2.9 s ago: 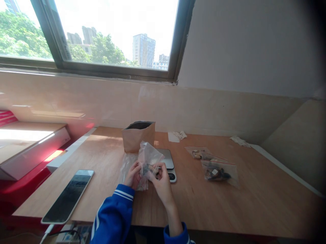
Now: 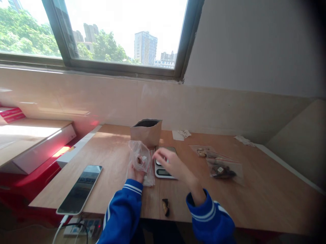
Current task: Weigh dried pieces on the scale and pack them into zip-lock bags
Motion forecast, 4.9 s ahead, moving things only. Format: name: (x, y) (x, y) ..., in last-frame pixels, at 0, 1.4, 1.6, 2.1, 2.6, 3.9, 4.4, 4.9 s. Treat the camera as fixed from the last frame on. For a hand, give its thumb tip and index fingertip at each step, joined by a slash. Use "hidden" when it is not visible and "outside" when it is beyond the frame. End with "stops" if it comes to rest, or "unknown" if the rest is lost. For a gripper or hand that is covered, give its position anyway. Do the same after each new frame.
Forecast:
clear zip-lock bag: hidden (138, 157) (138, 157) (138, 157) (141, 158) (144, 163) (143, 162) (140, 161)
oblong black and tan dried piece: (166, 207) (150, 124) (150, 122) hidden hidden hidden hidden hidden
small dark dried fragment: hidden hidden hidden hidden hidden hidden (149, 159) (155, 119)
right hand: (155, 154)/(152, 157) (144, 120)/(144, 127) (144, 120)/(146, 125) (148, 117)/(151, 121) (152, 127)/(150, 132) (147, 159)/(146, 159) (145, 161)/(148, 160) (155, 123)/(156, 121)

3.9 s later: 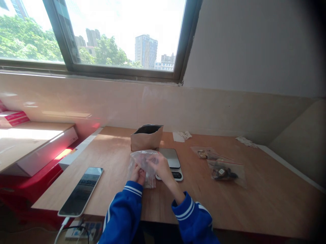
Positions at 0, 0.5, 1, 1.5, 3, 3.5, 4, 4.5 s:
clear zip-lock bag: (144, 165) (144, 164) (140, 163) (147, 165) (141, 168) (139, 167) (135, 170) (137, 171)
small dark dried fragment: hidden (149, 161) (155, 121) hidden hidden hidden hidden hidden
right hand: (147, 160)/(146, 161) (145, 163)/(148, 162) (154, 125)/(155, 123) (156, 162)/(153, 160) (212, 180)/(216, 173) (211, 184)/(214, 176) (212, 184)/(212, 174) (212, 182)/(209, 174)

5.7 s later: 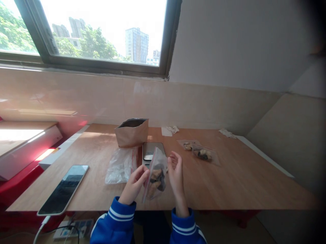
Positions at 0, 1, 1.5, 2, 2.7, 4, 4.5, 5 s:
clear zip-lock bag with red strip: (156, 178) (146, 166) (147, 165) (147, 164) (161, 162) (144, 166) (144, 169) (140, 165)
handful of dark dried pieces: hidden hidden hidden hidden (158, 165) (147, 168) (148, 169) (153, 163)
left hand: (151, 171)/(147, 180) (148, 168)/(146, 175) (147, 166)/(145, 173) (148, 166)/(146, 173) (143, 164)/(150, 168) (141, 165)/(143, 164) (144, 168)/(143, 167) (133, 165)/(138, 162)
right hand: (170, 157)/(170, 155) (146, 170)/(145, 178) (145, 171)/(145, 179) (147, 169)/(152, 177) (176, 161)/(177, 169) (144, 173)/(145, 156) (145, 176)/(144, 162) (146, 167)/(151, 156)

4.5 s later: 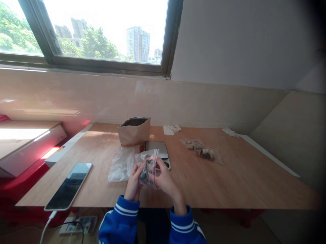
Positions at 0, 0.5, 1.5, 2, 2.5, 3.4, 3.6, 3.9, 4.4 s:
clear zip-lock bag with red strip: (146, 167) (142, 163) (127, 156) stops
handful of dark dried pieces: (150, 167) (155, 161) (161, 158) (165, 157) (138, 108) (133, 114) (133, 115) hidden hidden
left hand: (146, 166)/(145, 165) (136, 163)/(140, 160) (123, 159)/(125, 153) stops
right hand: (147, 174)/(147, 160) (148, 165)/(153, 154) (169, 154)/(163, 155) (171, 150)/(161, 152) (133, 109)/(140, 102) (128, 114)/(131, 113) (127, 114)/(132, 114) (125, 114)/(134, 116) (131, 121)/(130, 124)

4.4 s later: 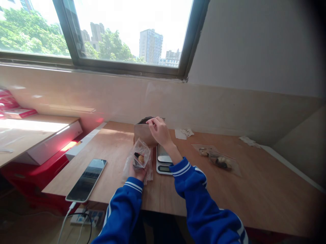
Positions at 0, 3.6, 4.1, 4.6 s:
brown kraft paper pouch: (147, 134) (147, 141) stops
black and tan dried pieces: (139, 158) (145, 127) (148, 123) (150, 130)
right hand: (149, 122)/(146, 124) (142, 125)/(146, 127) (153, 117)/(151, 122) (152, 126)/(152, 127)

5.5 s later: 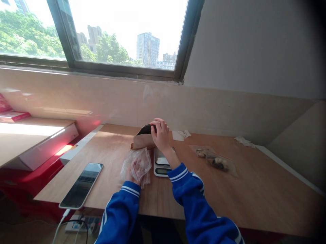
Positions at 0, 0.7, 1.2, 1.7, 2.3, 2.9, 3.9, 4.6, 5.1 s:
clear zip-lock bag with red strip: (137, 164) (138, 164) (137, 165) (156, 166) (150, 163) (137, 157) (137, 167) stops
zip-lock bag of pale and dark dried pieces: (220, 165) (220, 165) (220, 165) (220, 165) (220, 165) (224, 163) (187, 178) (168, 170) (166, 169)
brown kraft paper pouch: (145, 139) (146, 138) (146, 130) stops
left hand: (136, 162)/(136, 158) (134, 161)/(136, 156) (135, 159)/(138, 155) (149, 158)/(148, 155) (143, 156)/(141, 153) (129, 151)/(129, 148) (170, 175)/(169, 172) (163, 167)/(161, 174) (163, 168)/(162, 174)
right hand: (153, 126)/(150, 125) (153, 138)/(151, 138) (150, 140)/(148, 141) (171, 155)/(166, 152) (156, 179)/(156, 171) (203, 164)/(207, 158) (202, 163)/(200, 162) (163, 171)/(163, 178) (163, 171)/(160, 178)

